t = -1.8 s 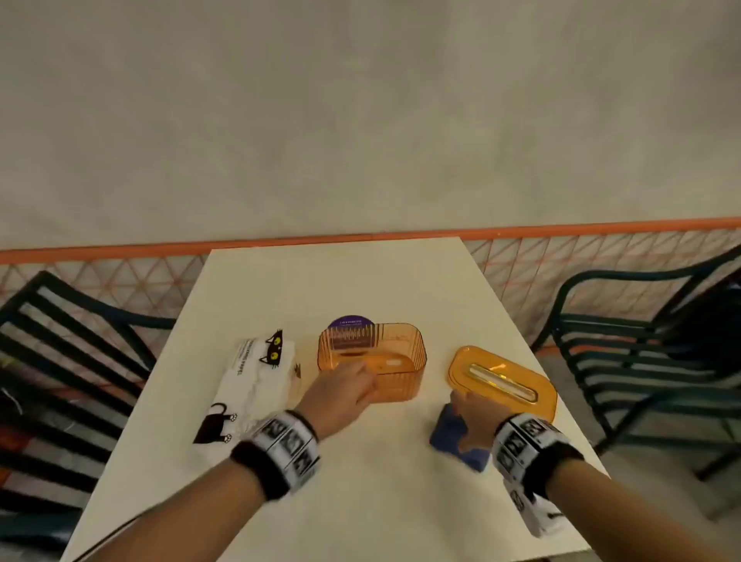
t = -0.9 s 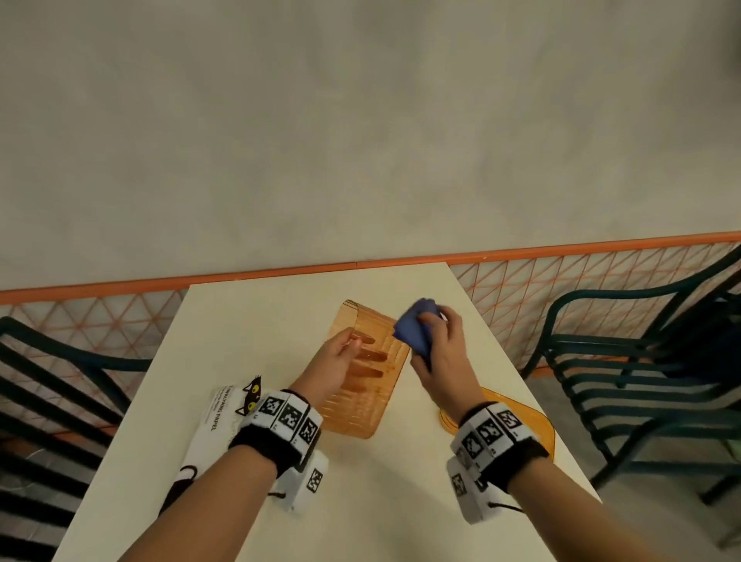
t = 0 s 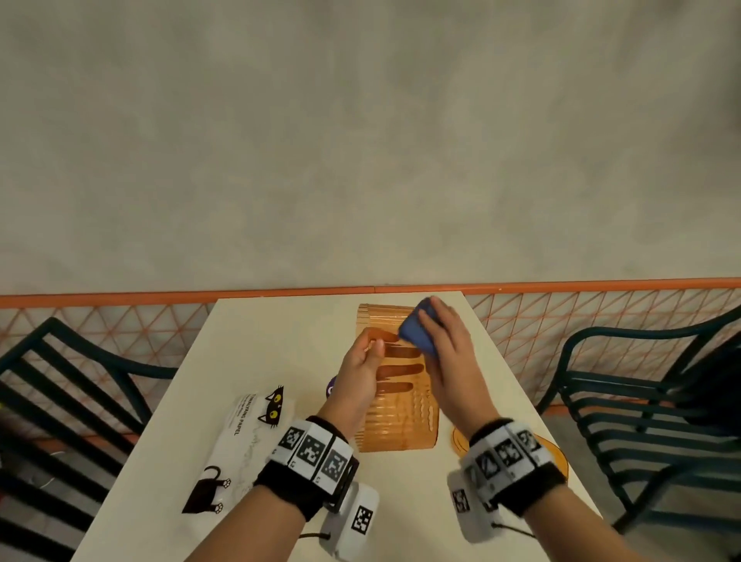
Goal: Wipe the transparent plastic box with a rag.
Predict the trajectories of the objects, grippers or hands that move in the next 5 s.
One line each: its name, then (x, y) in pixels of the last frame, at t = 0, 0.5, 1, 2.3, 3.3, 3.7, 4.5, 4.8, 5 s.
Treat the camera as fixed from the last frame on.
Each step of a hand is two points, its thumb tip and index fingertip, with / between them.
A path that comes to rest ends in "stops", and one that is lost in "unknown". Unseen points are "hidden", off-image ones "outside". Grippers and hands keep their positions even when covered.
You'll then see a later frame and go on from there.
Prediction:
transparent orange plastic box: (396, 378) (381, 379) (361, 369) (383, 364) (399, 368) (393, 373) (377, 367) (389, 377) (380, 369)
blue rag: (419, 327) (389, 345) (367, 344) (392, 310) (417, 317) (402, 300) (370, 355) (384, 327) (369, 375)
left hand: (379, 334)/(395, 327) (342, 305)/(386, 311) (353, 323)/(376, 324) (351, 330)/(390, 340) (412, 369)/(409, 335) (369, 321)/(396, 314) (355, 333)/(377, 319) (367, 348)/(382, 326) (346, 340)/(385, 342)
right hand: (419, 353)/(418, 310) (400, 366)/(381, 334) (384, 365)/(358, 336) (404, 321)/(378, 295) (424, 336)/(403, 304) (417, 323)/(391, 292) (390, 370)/(359, 348) (405, 341)/(373, 318) (391, 395)/(357, 373)

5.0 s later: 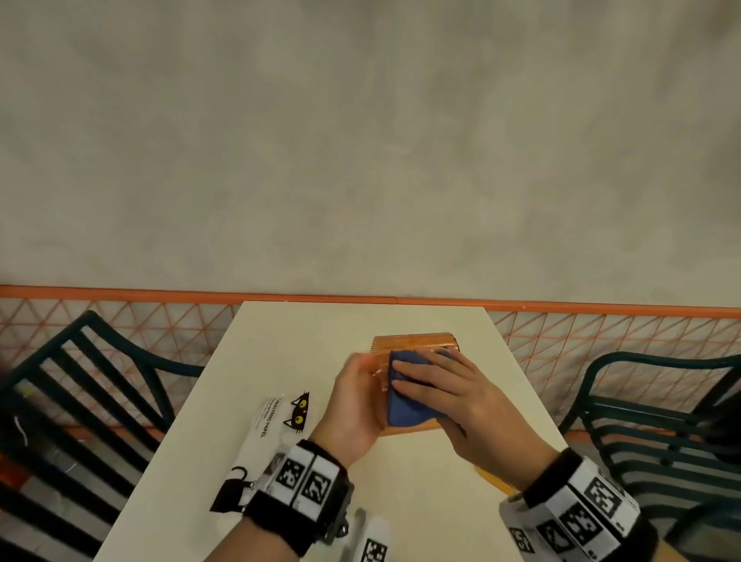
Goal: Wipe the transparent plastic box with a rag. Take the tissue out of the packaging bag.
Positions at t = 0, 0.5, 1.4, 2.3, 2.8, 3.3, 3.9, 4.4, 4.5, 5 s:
transparent orange plastic box: (415, 382) (400, 371) (417, 394) (396, 380) (390, 425) stops
blue rag: (411, 388) (409, 400) (409, 379) (474, 488) (480, 502) (467, 510) stops
cat-print tissue packaging bag: (264, 447) (264, 447) (264, 447) (264, 447) (264, 447) (264, 447) (272, 452) (202, 454) (201, 461) (200, 436)
left hand: (382, 351)/(421, 356) (395, 365)/(417, 363) (397, 363)/(423, 366) (394, 404)/(402, 406) (361, 444)/(366, 451) (372, 442)/(375, 409) (254, 506)/(260, 465) (188, 500)/(197, 492) (188, 505)/(196, 498) (193, 419)/(200, 430)
right hand: (425, 409)/(393, 385) (428, 422)/(393, 395) (430, 392)/(395, 371) (476, 498)/(449, 474) outside/(470, 506) (461, 480)/(442, 453) (314, 452)/(315, 465) (329, 463)/(332, 473) (331, 464)/(333, 474) (330, 455)/(332, 471)

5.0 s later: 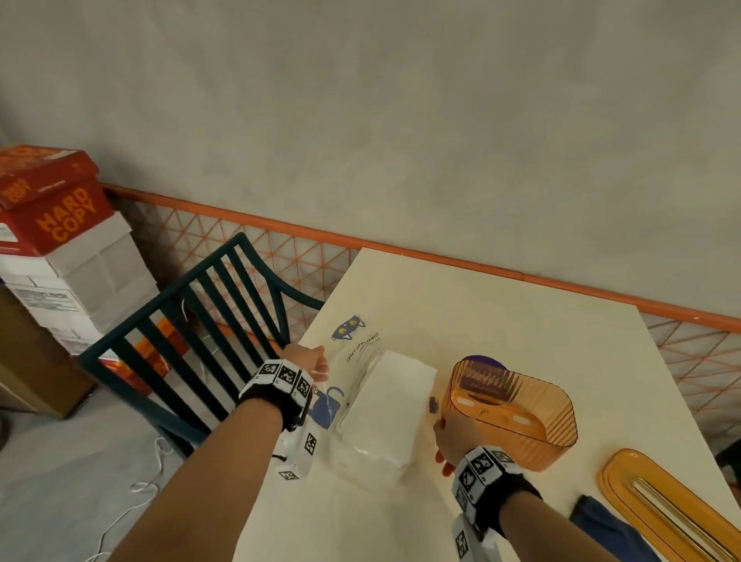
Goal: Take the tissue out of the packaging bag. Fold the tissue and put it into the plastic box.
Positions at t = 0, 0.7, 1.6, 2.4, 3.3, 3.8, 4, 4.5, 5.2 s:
transparent orange plastic box: (512, 411) (512, 411) (512, 411) (507, 423) (520, 428) stops
white tissue wad: (388, 408) (388, 408) (388, 408) (406, 402) (428, 369) (469, 368) (470, 358) (401, 358) (390, 389)
left hand: (320, 348)/(326, 360) (318, 362)/(333, 340) (421, 402)/(403, 379) (401, 382)/(389, 378) (404, 310)/(403, 314) (445, 377)/(452, 364) (471, 396)/(467, 369) (358, 369)/(349, 333) (352, 395)/(330, 356)
right hand: (439, 420)/(438, 435) (443, 422)/(439, 432) (560, 415)/(573, 413) (571, 438)/(569, 444) (491, 322)/(474, 316) (487, 305)/(476, 336) (482, 337)/(491, 301) (439, 357)/(441, 325) (427, 406)/(425, 375)

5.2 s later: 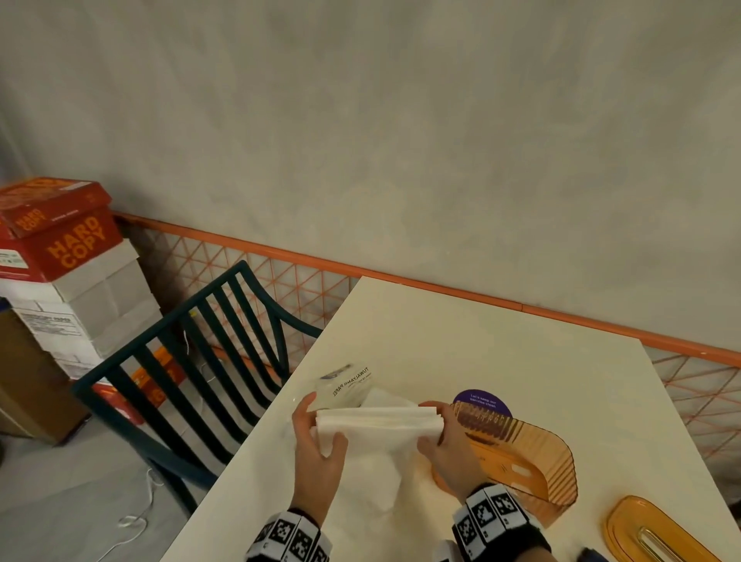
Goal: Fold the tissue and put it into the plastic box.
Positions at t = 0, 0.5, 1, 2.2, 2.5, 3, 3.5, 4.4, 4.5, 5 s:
white tissue wad: (379, 426) (377, 424) (504, 423) (495, 463) stops
white tissue wad: (368, 481) (368, 481) (368, 481) (368, 481) (368, 481) (404, 447) (406, 450) (373, 409) (370, 400) (368, 384)
left hand: (339, 432)/(318, 391) (341, 423)/(320, 385) (459, 396)/(450, 359) (398, 390)/(396, 383) (372, 424)/(346, 421) (372, 426)/(357, 403) (381, 429)/(373, 429) (380, 411)/(366, 386) (375, 400)/(368, 390) (346, 374)/(335, 358)
right hand: (418, 445)/(416, 412) (412, 424)/(410, 401) (537, 425)/(542, 416) (549, 451)/(537, 443) (562, 476)/(567, 461) (562, 483)/(566, 464) (564, 487)/(567, 466) (387, 436)/(381, 400) (388, 425)/(382, 398) (421, 393)/(421, 382)

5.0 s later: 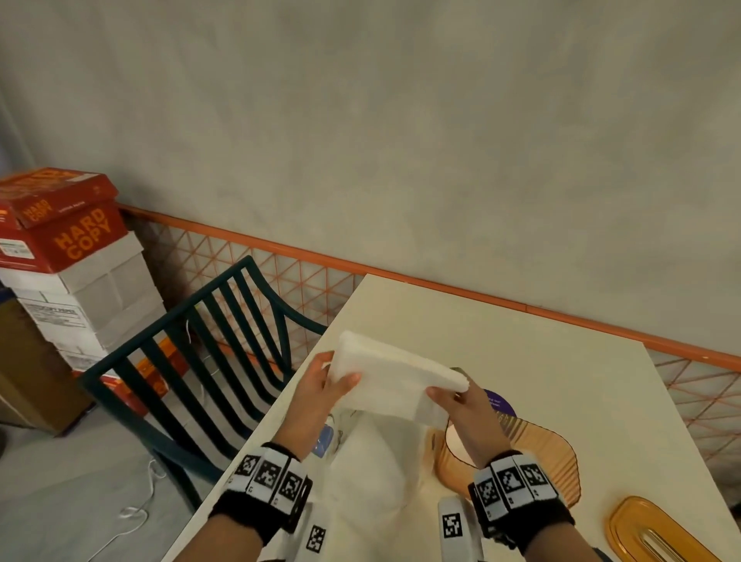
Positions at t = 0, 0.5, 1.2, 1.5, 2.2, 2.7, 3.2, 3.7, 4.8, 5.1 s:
white tissue wad: (394, 379) (421, 391) (542, 433) (539, 442) (549, 473) (549, 473) (549, 473) (549, 473) hidden hidden
white tissue wad: (373, 463) (373, 463) (373, 463) (373, 463) (406, 437) (396, 408) (439, 419) (394, 386) (516, 462) (505, 461)
left hand: (357, 370)/(346, 354) (370, 395)/(362, 374) (377, 423)/(365, 411) (381, 430)/(358, 409) (375, 430)/(366, 414) (374, 401)/(368, 385) (419, 400)/(429, 376) (355, 396)/(353, 363) (473, 424)/(490, 406) (485, 454)/(474, 455)
right hand: (430, 390)/(430, 380) (444, 411)/(438, 388) (547, 466)/(538, 455) (539, 451)/(541, 444) (574, 465)/(568, 468) (574, 468)/(568, 467) (449, 367)/(451, 356) (426, 393)/(428, 367) (555, 456)/(548, 419) (525, 472)/(509, 456)

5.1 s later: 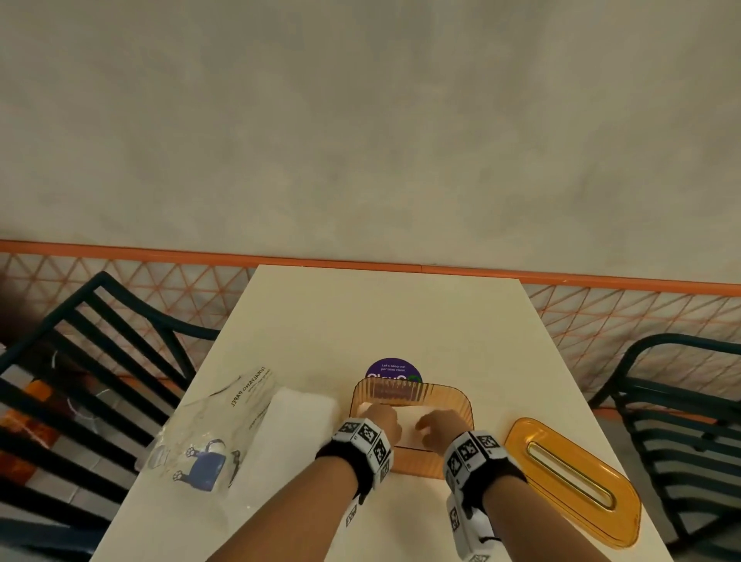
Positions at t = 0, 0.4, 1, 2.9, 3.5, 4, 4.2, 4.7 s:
white tissue wad: (285, 446) (285, 446) (302, 446) (421, 411) (414, 425) (411, 424) stops
left hand: (392, 425)/(384, 427) (285, 404)/(274, 397) (282, 433)/(266, 410) (371, 395)/(374, 359) (388, 430)/(401, 403) (390, 409)/(393, 392) (309, 398)/(303, 392) (289, 439)/(266, 412)
right hand: (428, 430)/(415, 419) (462, 403)/(462, 381) (466, 423)/(467, 402) (454, 402)/(459, 398) (437, 426)/(420, 407) (439, 419)/(423, 405) (461, 403)/(455, 377) (468, 423)/(468, 388)

